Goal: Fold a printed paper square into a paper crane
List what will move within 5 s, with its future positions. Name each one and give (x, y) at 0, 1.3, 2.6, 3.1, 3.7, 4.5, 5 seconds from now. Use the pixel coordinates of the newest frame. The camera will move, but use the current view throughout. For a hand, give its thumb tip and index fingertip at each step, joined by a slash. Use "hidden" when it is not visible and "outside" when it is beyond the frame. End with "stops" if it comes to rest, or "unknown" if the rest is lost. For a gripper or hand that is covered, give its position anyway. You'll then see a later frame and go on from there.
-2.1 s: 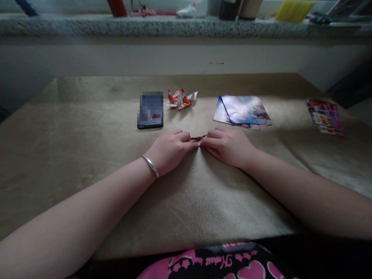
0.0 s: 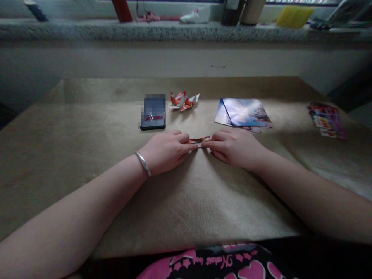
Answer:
red and white folded printed paper: (199, 143) (207, 146) (202, 142) stops
left hand: (189, 152)/(198, 148) (197, 152)/(201, 142) (198, 146)/(195, 147) (194, 143)/(196, 143) (195, 141)/(195, 141) (196, 142)/(198, 142) (196, 143)/(194, 147)
right hand: (212, 150)/(203, 146) (218, 156)/(216, 155) (208, 143)/(207, 145) (205, 139)/(204, 140) (205, 138)/(203, 141) (206, 142)/(206, 142) (208, 144)/(208, 146)

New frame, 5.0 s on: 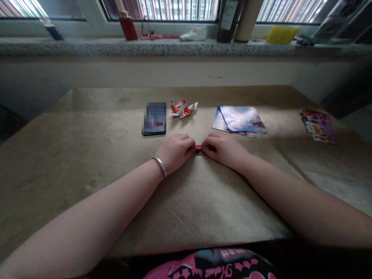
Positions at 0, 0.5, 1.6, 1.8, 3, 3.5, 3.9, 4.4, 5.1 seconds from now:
left hand: (193, 148)/(191, 151) (192, 150)/(190, 153) (189, 151)/(193, 154) (196, 158)/(196, 154) (195, 153)/(198, 151) (196, 153)/(199, 149) (196, 153)/(198, 151) (196, 157)/(197, 159) (195, 162)/(202, 156)
right hand: (204, 149)/(204, 151) (218, 149)/(216, 150) (208, 148)/(206, 150) (209, 148)/(208, 148) (206, 147)/(206, 150) (204, 148)/(206, 149) (204, 153)/(206, 153) (205, 148)/(204, 149) (205, 148)/(203, 149)

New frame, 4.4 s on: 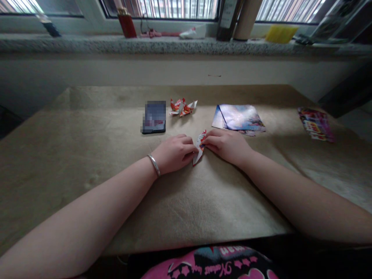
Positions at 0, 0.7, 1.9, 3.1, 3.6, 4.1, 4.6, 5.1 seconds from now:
left hand: (196, 153)/(196, 155) (194, 158)/(201, 152) (193, 154)/(201, 150) (193, 152)/(195, 149) (193, 151)/(195, 149) (192, 151)/(194, 150) (193, 152)/(192, 150) (195, 149)/(190, 149)
right hand: (204, 145)/(204, 146) (204, 145)/(202, 145) (207, 145)/(203, 147) (203, 151)/(199, 151) (203, 153)/(199, 153) (204, 150)/(200, 152) (205, 149)/(201, 152) (203, 149)/(201, 150)

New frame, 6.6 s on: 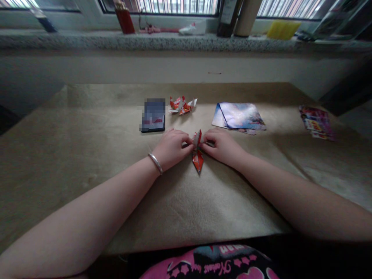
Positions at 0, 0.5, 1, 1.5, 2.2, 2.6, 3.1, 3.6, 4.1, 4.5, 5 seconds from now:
left hand: (193, 147)/(191, 149) (193, 146)/(192, 148) (194, 146)/(190, 147) (193, 148)/(188, 145) (194, 147)/(195, 141) (195, 148)/(195, 145) (194, 150)/(193, 145) (195, 149)/(193, 147) (195, 149)/(192, 147) (194, 150)/(195, 150) (188, 155)/(195, 152)
right hand: (201, 145)/(202, 148) (198, 144)/(205, 149) (199, 144)/(205, 147) (198, 142)/(202, 146) (197, 141)/(201, 146) (197, 142)/(197, 137) (197, 148)/(196, 144) (197, 148)/(196, 145) (200, 148)/(198, 148) (202, 148)/(198, 149) (204, 150)/(200, 152)

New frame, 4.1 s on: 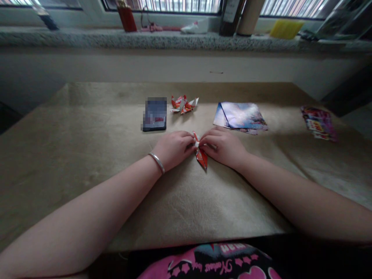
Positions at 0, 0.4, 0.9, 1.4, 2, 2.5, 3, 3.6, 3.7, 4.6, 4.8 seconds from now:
left hand: (197, 148)/(194, 146) (196, 149)/(197, 149) (189, 154)/(197, 151) (186, 152)/(197, 152) (189, 153)/(198, 151) (195, 150)/(193, 150) (195, 148)/(197, 142) (195, 150)/(197, 145) (195, 149)/(197, 145) (196, 155)/(196, 155) (196, 156)/(197, 156)
right hand: (202, 147)/(200, 147) (204, 147)/(200, 148) (206, 149)/(201, 151) (215, 146)/(202, 151) (211, 144)/(203, 150) (208, 145)/(201, 146) (202, 148)/(200, 145) (201, 149)/(201, 149) (202, 149)/(201, 149) (206, 154)/(203, 154) (205, 153)/(204, 155)

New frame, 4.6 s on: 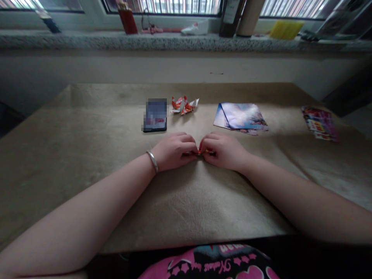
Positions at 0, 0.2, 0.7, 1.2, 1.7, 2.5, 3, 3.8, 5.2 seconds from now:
red and white folded printed paper: (200, 153) (200, 152) (200, 153) (198, 153) (198, 153) (199, 149) (198, 143) stops
left hand: (196, 155)/(195, 156) (196, 156)/(197, 156) (189, 145)/(191, 148) (194, 149)/(194, 150) (194, 150)/(194, 150) (196, 153)/(193, 151) (193, 150)/(192, 149) (193, 145)/(190, 147) (194, 148)/(194, 141)
right hand: (205, 154)/(203, 155) (204, 154)/(204, 156) (205, 149)/(198, 150) (204, 154)/(202, 153) (202, 154)/(200, 154) (203, 152)/(201, 152) (202, 151)/(201, 152) (200, 145)/(203, 146) (198, 144)/(197, 142)

